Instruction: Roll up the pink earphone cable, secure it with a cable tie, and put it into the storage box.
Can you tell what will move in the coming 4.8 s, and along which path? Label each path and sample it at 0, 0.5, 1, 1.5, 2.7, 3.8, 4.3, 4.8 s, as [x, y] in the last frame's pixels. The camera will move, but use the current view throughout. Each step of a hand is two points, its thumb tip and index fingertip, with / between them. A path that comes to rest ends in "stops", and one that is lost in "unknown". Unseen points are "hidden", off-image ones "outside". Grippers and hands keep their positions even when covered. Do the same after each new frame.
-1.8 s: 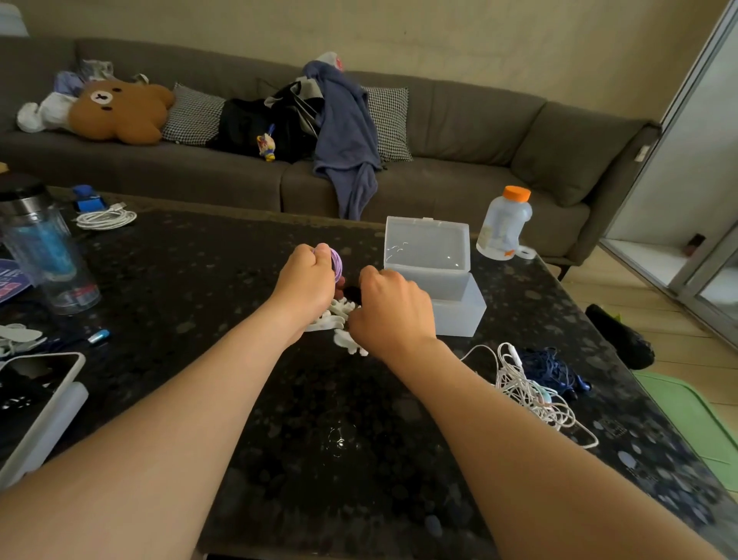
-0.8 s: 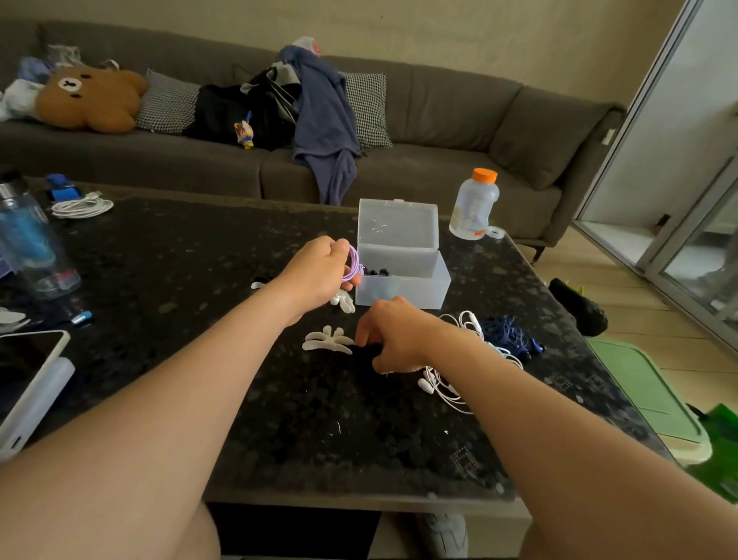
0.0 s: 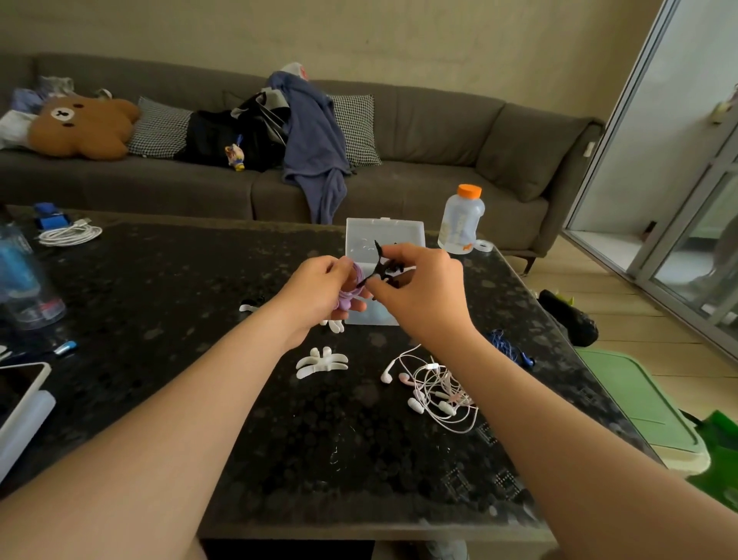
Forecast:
coiled pink-purple earphone cable: [351, 289] [354, 287] [363, 270] hidden [362, 264] [369, 279] [389, 266] [392, 277]
black cable tie: [383, 269] [380, 281] [381, 286] [376, 276] [361, 262] [376, 265] [394, 264] [400, 275]
left hand: [347, 256]/[358, 270] [349, 251]/[368, 278] [365, 259]/[365, 272] [366, 266]/[376, 272] [370, 271]/[377, 254] [363, 270]/[387, 271] [375, 262]/[383, 246] [380, 286]/[391, 263]
right hand: [372, 277]/[382, 247] [368, 286]/[362, 275] [367, 285]/[369, 284] [360, 288]/[378, 251] [391, 258]/[373, 255] [359, 288]/[368, 237] [387, 275]/[396, 241] [398, 283]/[405, 267]

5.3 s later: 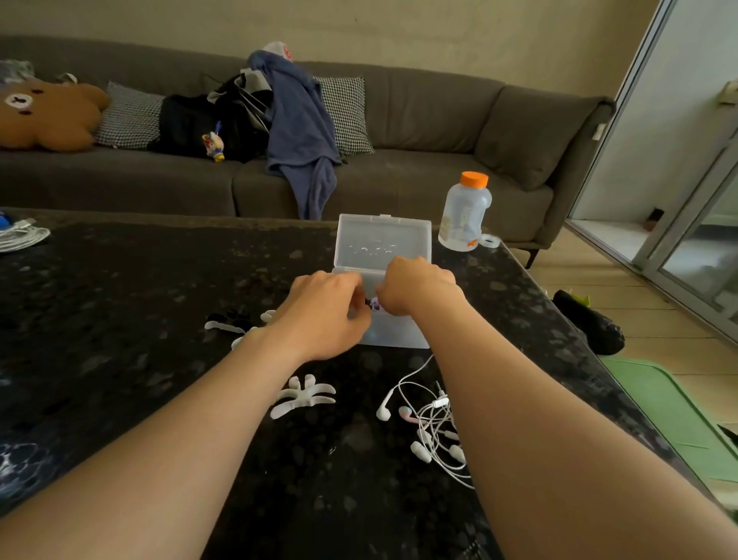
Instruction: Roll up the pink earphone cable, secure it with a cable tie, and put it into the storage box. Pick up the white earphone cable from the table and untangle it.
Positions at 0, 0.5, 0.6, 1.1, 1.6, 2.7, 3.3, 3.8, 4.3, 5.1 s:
coiled pink-purple earphone cable: [374, 304] [379, 311] [378, 314] [370, 329] stops
tangled white earphone cables: [436, 427] [436, 427] [436, 427] [436, 427] [415, 410] [366, 358] [361, 350] [404, 364] [374, 402] [360, 402]
left hand: [366, 305]/[363, 304] [366, 303]/[371, 295] [376, 328]/[384, 325] [308, 408]/[335, 403] [383, 383]/[396, 351] [353, 303]/[376, 320] [342, 312]/[366, 317] [376, 392]/[380, 341] [381, 310]/[385, 314] [362, 313]/[373, 328]
right hand: [382, 295]/[394, 279] [402, 295]/[400, 287] [410, 300]/[409, 288] [458, 373]/[462, 352] [403, 340]/[399, 342] [415, 330]/[398, 315] [404, 308]/[392, 313] [434, 274]/[425, 278] [405, 287]/[386, 310] [443, 262]/[447, 307]

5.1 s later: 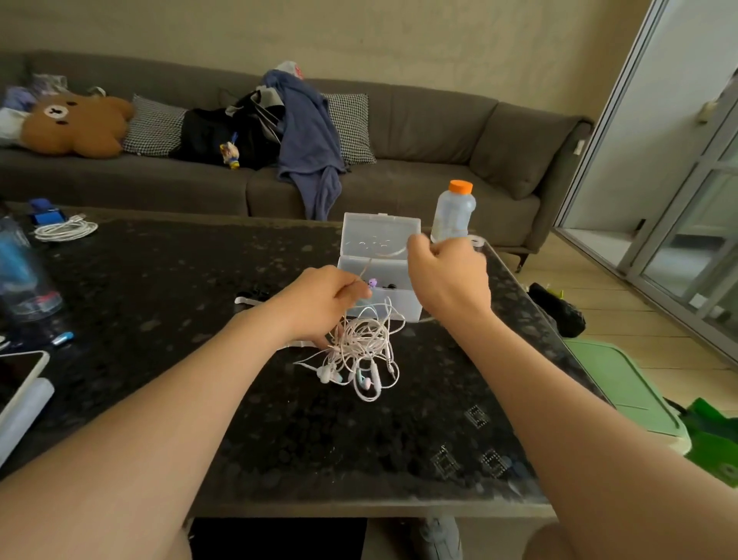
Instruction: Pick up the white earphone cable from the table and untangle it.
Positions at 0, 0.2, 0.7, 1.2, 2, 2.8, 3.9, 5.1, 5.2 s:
tangled white earphone cables: [361, 344] [358, 349] [356, 357] [358, 350] [353, 345] [356, 330] [351, 313] [356, 304] [357, 308]
left hand: [364, 282]/[371, 296] [374, 276]/[370, 304] [370, 288]/[365, 321] [377, 318]/[360, 334] [362, 325]/[362, 298] [364, 286]/[358, 298] [354, 278]/[354, 281] [353, 263]/[359, 257] [352, 274]/[363, 267]
right hand: [424, 243]/[426, 275] [431, 249]/[412, 235] [366, 271]/[380, 302] [380, 241]/[376, 254] [387, 278]/[382, 282] [374, 298]/[382, 292] [387, 292]/[375, 293] [386, 307]/[381, 303] [385, 295]/[384, 305]

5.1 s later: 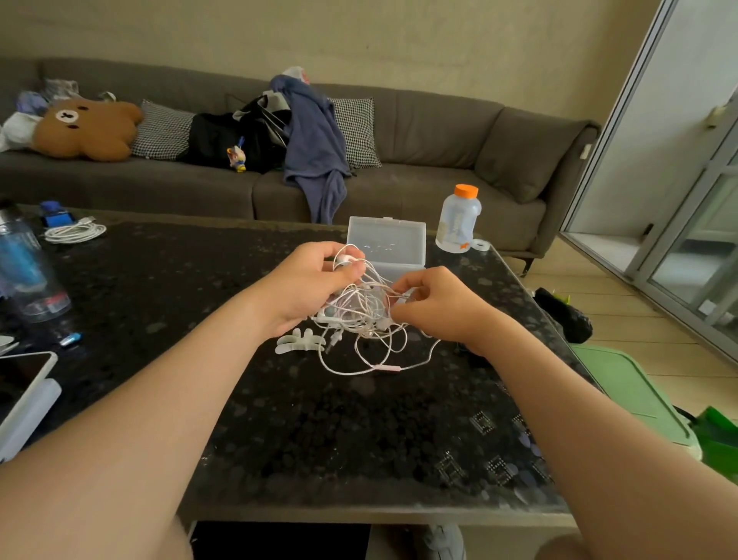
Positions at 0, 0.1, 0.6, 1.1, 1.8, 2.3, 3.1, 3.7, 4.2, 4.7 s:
tangled white earphone cables: [361, 308] [362, 312] [363, 318] [367, 326] [378, 336] [380, 329] [400, 331] [401, 326] [391, 321] [387, 377]
left hand: [358, 268]/[364, 261] [358, 278]/[368, 271] [340, 264]/[340, 242] [346, 266]/[374, 277] [379, 284]/[384, 277] [375, 269]/[380, 274] [392, 308]/[392, 295] [406, 306]/[395, 306] [372, 284]/[383, 290] [381, 337]/[377, 345]
right hand: [391, 311]/[385, 307] [390, 299]/[389, 309] [386, 288]/[385, 289] [381, 288]/[396, 298] [389, 271]/[390, 295] [395, 275]/[389, 287] [408, 266]/[402, 276] [433, 253]/[424, 261] [424, 269]/[418, 281] [423, 296]/[397, 290]

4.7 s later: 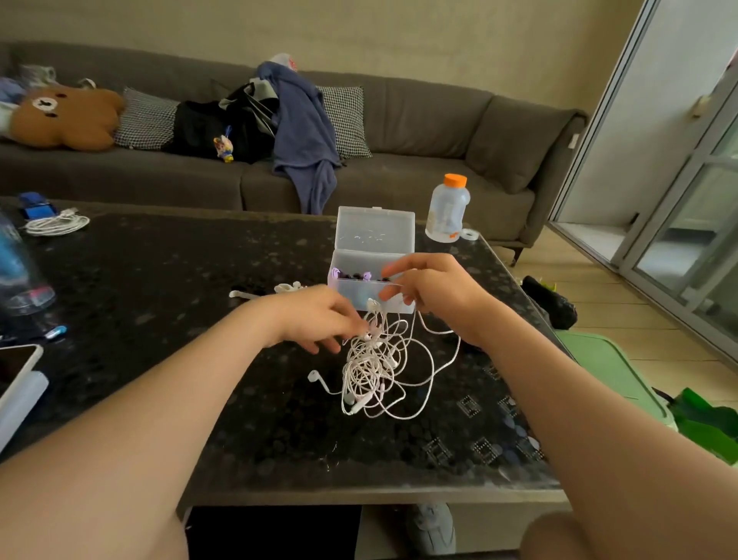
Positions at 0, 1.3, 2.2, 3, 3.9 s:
tangled white earphone cables: [376, 364] [336, 342] [335, 344] [351, 351] [357, 339]
left hand: [370, 324]/[366, 333] [333, 225]/[359, 269] [347, 271]/[346, 275] [343, 308]/[356, 322] [309, 279]/[335, 268]
right hand: [411, 283]/[385, 278] [354, 314]/[355, 310] [374, 229]/[381, 253] [429, 221]/[448, 217] [386, 287]/[383, 307]

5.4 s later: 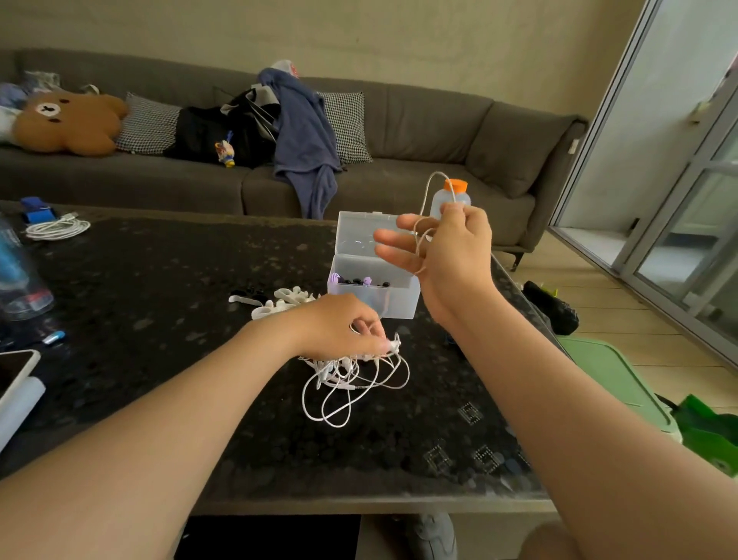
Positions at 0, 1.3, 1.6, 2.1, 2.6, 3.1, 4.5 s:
tangled white earphone cables: [348, 372] [340, 361] [342, 359] [342, 355] [337, 357] [334, 359] [329, 360]
left hand: [395, 344]/[383, 349] [343, 284]/[360, 295] [357, 278]/[354, 298] [343, 302]/[350, 281] [373, 259]/[361, 306] [347, 281]/[357, 284] [325, 290]/[348, 299]
right hand: [452, 207]/[438, 208] [417, 314]/[399, 311] [390, 313]/[361, 322] [382, 290]/[384, 297] [476, 227]/[465, 212] [407, 244]/[379, 278] [448, 201]/[430, 209]

